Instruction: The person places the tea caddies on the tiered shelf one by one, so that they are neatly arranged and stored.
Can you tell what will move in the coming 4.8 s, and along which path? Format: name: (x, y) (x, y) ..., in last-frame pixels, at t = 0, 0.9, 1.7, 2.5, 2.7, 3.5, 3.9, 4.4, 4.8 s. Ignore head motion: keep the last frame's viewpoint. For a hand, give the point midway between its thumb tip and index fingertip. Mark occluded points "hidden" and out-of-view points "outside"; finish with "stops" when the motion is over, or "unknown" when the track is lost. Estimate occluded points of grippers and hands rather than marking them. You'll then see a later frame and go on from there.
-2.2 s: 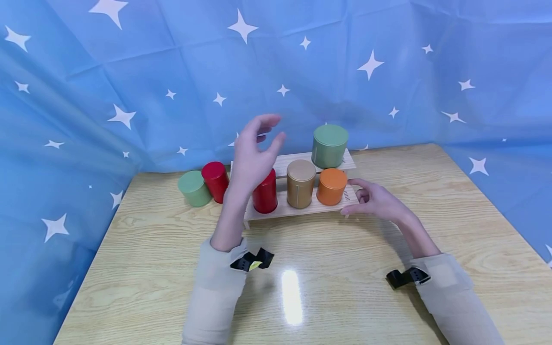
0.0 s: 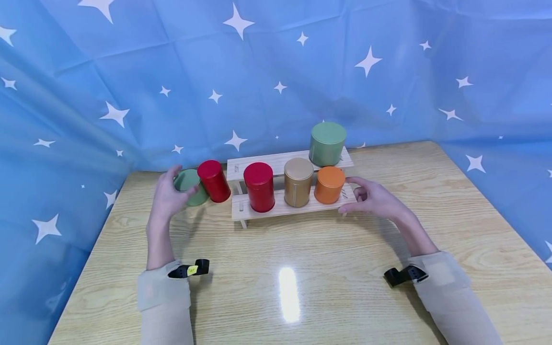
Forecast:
green tea caddy: (191, 187) (188, 186) (167, 158) (202, 147) (210, 144) (256, 131) (274, 127) (282, 134) (286, 141)
left hand: (194, 176) (192, 179) (172, 152) (210, 141) (219, 139) (265, 125) (281, 122) (290, 123) (295, 132)

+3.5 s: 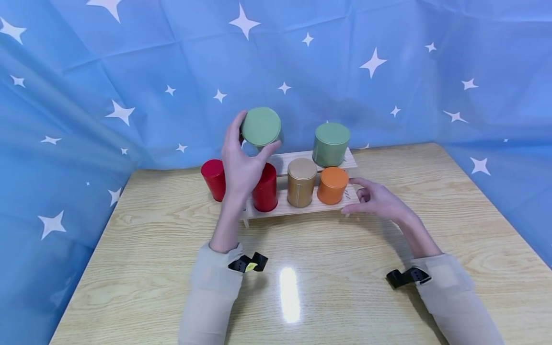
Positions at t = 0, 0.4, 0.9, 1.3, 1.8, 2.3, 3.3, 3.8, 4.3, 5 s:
green tea caddy: (261, 131) (278, 128) (286, 134) (289, 141) (294, 145) stops
left hand: (269, 125) (285, 122) (294, 124) (299, 133) (303, 136) (304, 136) (291, 122) (254, 132) (224, 150) (214, 165)

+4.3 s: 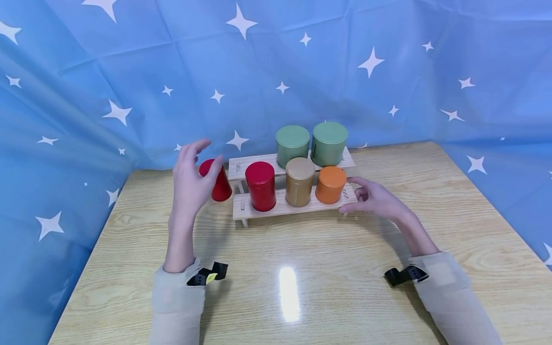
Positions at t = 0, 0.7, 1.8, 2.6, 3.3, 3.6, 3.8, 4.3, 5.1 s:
red tea caddy: (216, 180) (216, 180) (216, 182) (199, 164) (218, 156) (229, 154) (234, 152) (251, 145) (256, 144)
left hand: (222, 151) (212, 166) (221, 173) (204, 155) (225, 145) (236, 142) (242, 139) (261, 134) (260, 132)

